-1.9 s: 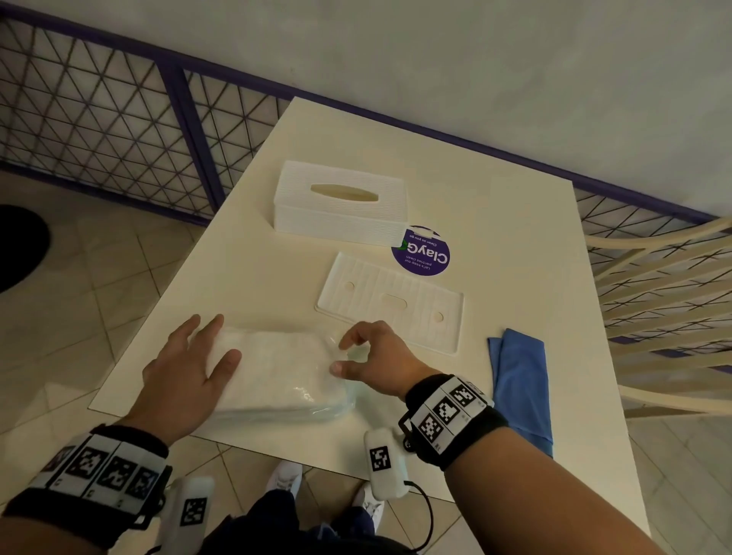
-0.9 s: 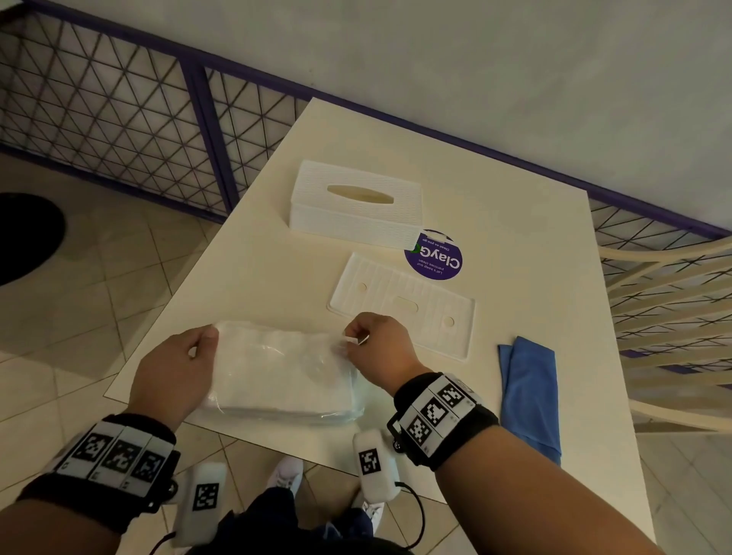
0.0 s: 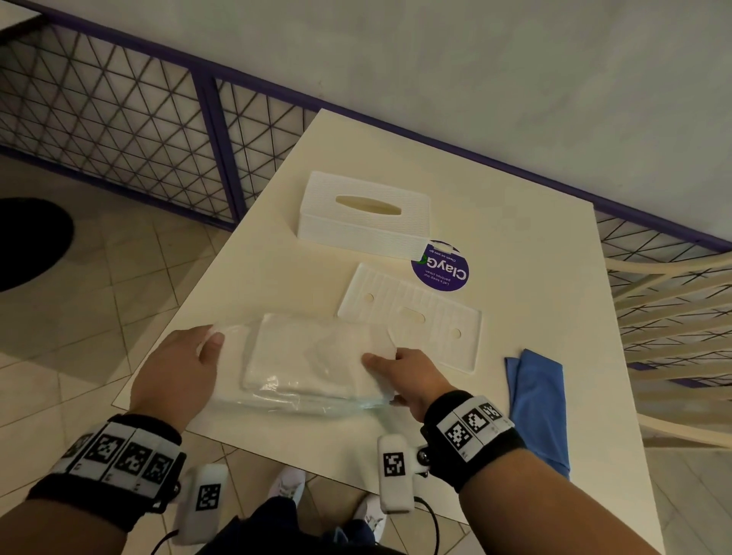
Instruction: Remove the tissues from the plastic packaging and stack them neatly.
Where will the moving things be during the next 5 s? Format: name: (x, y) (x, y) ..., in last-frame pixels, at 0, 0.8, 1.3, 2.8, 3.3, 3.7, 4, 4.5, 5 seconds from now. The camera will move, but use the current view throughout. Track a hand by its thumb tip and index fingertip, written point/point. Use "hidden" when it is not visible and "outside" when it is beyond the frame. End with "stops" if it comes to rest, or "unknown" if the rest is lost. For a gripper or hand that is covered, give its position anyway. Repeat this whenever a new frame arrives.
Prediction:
clear plastic packaging: (292, 368) (258, 342) (258, 342) (258, 342) (258, 342) (288, 353) (270, 354) stops
bundle of white tissues: (318, 357) (453, 343) (472, 362) (425, 310) (441, 321) stops
bundle of white tissues: hidden (260, 361) (260, 361) (260, 361) (260, 361) (260, 361) (282, 362) (281, 364) (322, 352)
left hand: (215, 333)/(210, 328) (348, 332)/(324, 289) (415, 365)/(429, 321) (381, 312)/(384, 290) (359, 291)/(368, 270) (270, 433)/(286, 324) (273, 406)/(271, 317) (276, 406)/(269, 321) (275, 404)/(265, 324)
right hand: (360, 354)/(368, 363) (498, 339)/(497, 335) (501, 396)/(513, 377) (453, 335)/(452, 316) (436, 321)/(428, 306) (327, 345)/(326, 317) (316, 340)/(319, 326) (310, 351)/(328, 351) (349, 338)/(360, 343)

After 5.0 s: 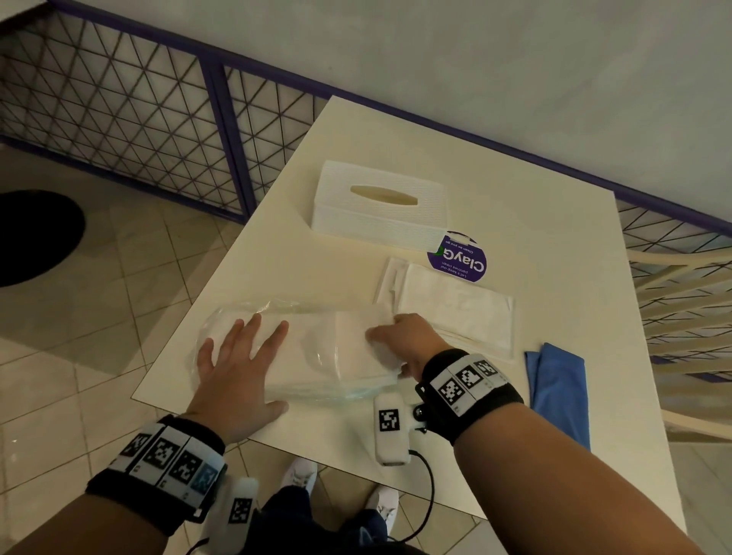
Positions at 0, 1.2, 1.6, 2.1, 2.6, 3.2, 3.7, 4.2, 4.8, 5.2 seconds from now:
clear plastic packaging: (288, 350) (403, 318) (403, 318) (403, 318) (403, 318) (403, 318) (275, 343) (274, 345) (277, 351) (289, 334)
bundle of white tissues: (341, 347) (484, 356) (472, 379) (485, 298) (484, 298) (457, 289) stops
bundle of white tissues: hidden (306, 357) (306, 357) (306, 357) (306, 357) (306, 357) (306, 357) (296, 348) (422, 327) (497, 327)
left hand: (294, 399)/(282, 318) (430, 349)/(440, 338) (417, 368)/(425, 350) (434, 288)/(420, 257) (427, 286)/(432, 259) (342, 325)/(343, 282) (291, 405)/(279, 317) (290, 407)/(274, 315) (294, 415)/(271, 327) (429, 323)/(414, 294)
right hand: (368, 332)/(378, 337) (526, 383)/(534, 369) (507, 402)/(511, 386) (524, 315)/(529, 306) (515, 310)/(524, 294) (395, 327)/(378, 322) (327, 337)/(331, 318) (324, 315)/(335, 312) (460, 305)/(459, 292) (544, 323)/(540, 310)

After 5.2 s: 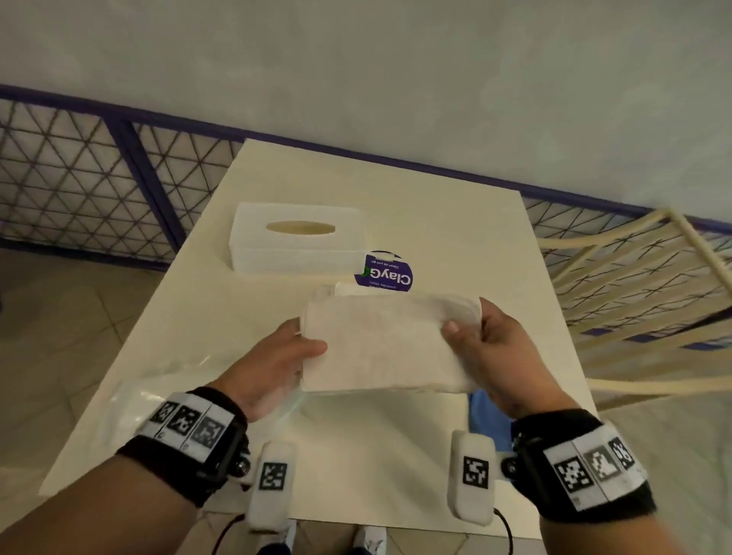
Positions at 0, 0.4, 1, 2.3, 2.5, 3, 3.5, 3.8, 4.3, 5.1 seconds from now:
clear plastic packaging: (172, 389) (172, 389) (172, 389) (172, 389) (172, 389) (136, 427) (188, 400) (189, 399) (180, 402) (173, 409)
bundle of white tissues: (389, 342) (408, 376) (406, 310) (388, 310) stops
bundle of white tissues: (149, 400) (149, 400) (149, 400) (149, 400) (149, 400) (143, 418) (183, 395) (187, 391) (175, 396) (156, 407)
left hand: (334, 349)/(330, 321) (353, 381)/(358, 362) (359, 300)/(337, 272) (242, 379)/(232, 323) (209, 421)/(183, 359) (195, 360)/(188, 345) (226, 393)/(218, 354) (240, 438)/(220, 356) (233, 422)/(216, 354) (231, 434)/(194, 364)
right hand: (446, 327)/(441, 316) (447, 399)/(448, 383) (456, 318)/(462, 308) (298, 360)/(283, 357) (244, 404)/(226, 412) (208, 432)/(215, 387) (253, 402)/(254, 364) (242, 414)/(252, 367) (234, 402)/(244, 391) (230, 367)/(231, 406)

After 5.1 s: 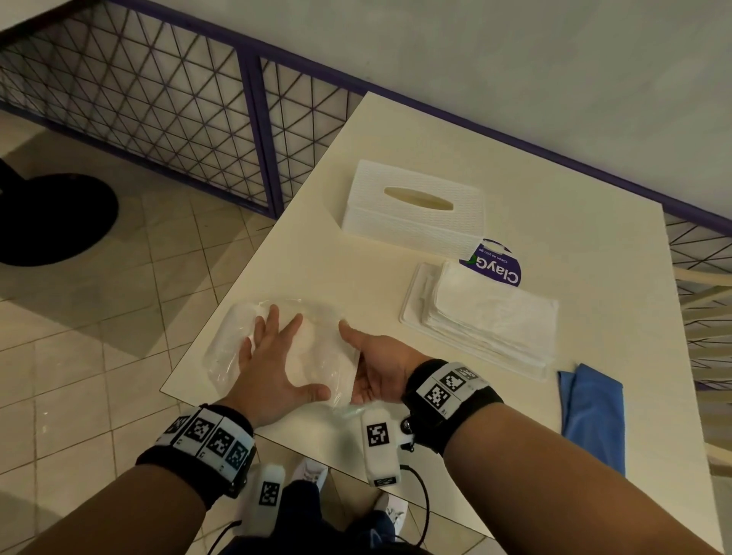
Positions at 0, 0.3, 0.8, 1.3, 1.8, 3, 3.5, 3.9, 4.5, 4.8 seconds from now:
clear plastic packaging: (292, 355) (288, 355) (293, 341) (288, 316) stops
bundle of white tissues: (311, 359) (313, 359) (447, 314) (545, 393) (533, 386) (547, 336) (539, 288) (517, 304) stops
left hand: (335, 392)/(299, 312) (321, 359)/(299, 312) (315, 329)/(288, 299) (469, 345)/(425, 291) (450, 363)/(463, 323) (477, 302)/(472, 297) (484, 267)/(475, 271) (465, 289)/(433, 262) (475, 318)/(481, 285) (476, 322)/(480, 287)
right hand: (336, 326)/(328, 361) (340, 341)/(331, 343) (504, 308)/(491, 300) (602, 400)/(592, 382) (555, 406)/(553, 386) (578, 352)/(577, 341) (578, 304)/(582, 298) (561, 315)/(579, 309) (517, 322)/(525, 297) (516, 321)/(525, 297)

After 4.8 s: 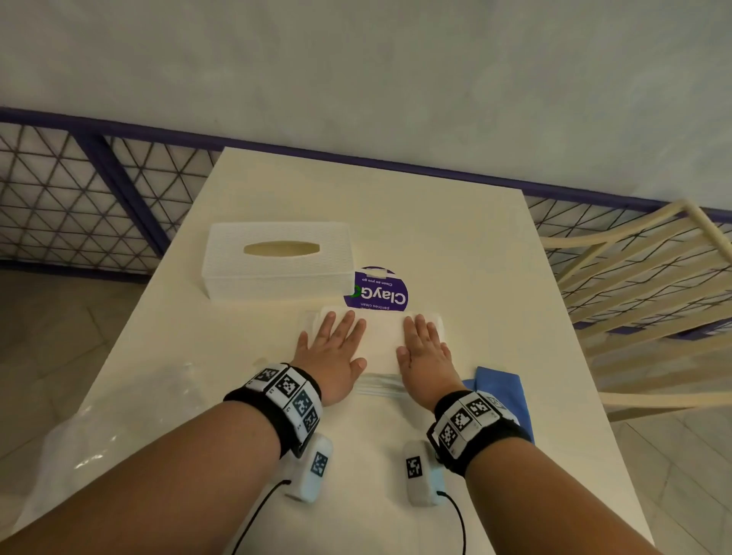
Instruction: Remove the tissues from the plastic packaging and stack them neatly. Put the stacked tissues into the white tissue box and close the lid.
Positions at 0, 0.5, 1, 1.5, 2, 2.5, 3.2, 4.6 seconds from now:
clear plastic packaging: (114, 433) (202, 420) (131, 459) (209, 393) (373, 419) (403, 428) (394, 421) hidden
left hand: (362, 361)/(362, 322) (185, 358)/(181, 329) (117, 408)/(121, 412) (203, 370)/(221, 367) (315, 373)/(319, 372) (363, 395)/(366, 363) (350, 387)/(358, 349) unknown
right hand: (403, 346)/(408, 318) (316, 366)/(313, 357) (177, 445)/(208, 443) (304, 363)/(303, 358) (425, 386)/(408, 379) (448, 406)/(432, 362) (434, 400)/(412, 370) unknown

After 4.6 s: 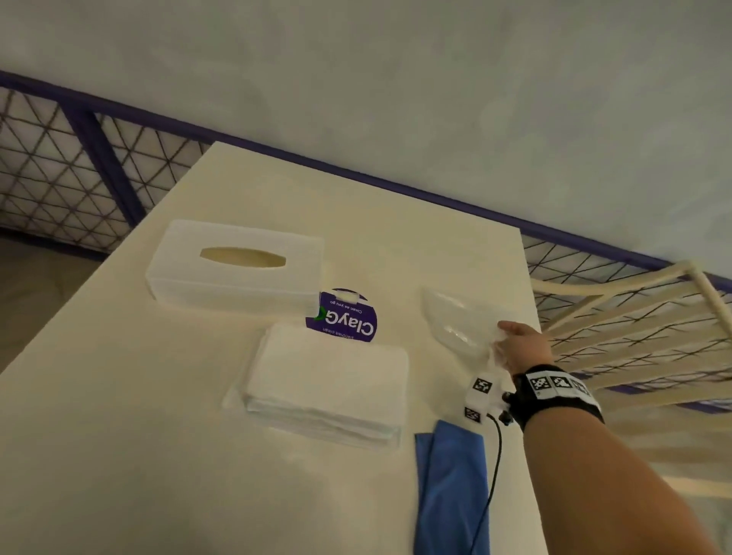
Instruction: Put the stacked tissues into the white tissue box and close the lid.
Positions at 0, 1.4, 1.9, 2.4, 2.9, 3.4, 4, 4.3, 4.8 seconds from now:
white slotted tissue box cover: (238, 268) hidden hidden (322, 379) (326, 382) (322, 382) (326, 380) (324, 382) (317, 372)

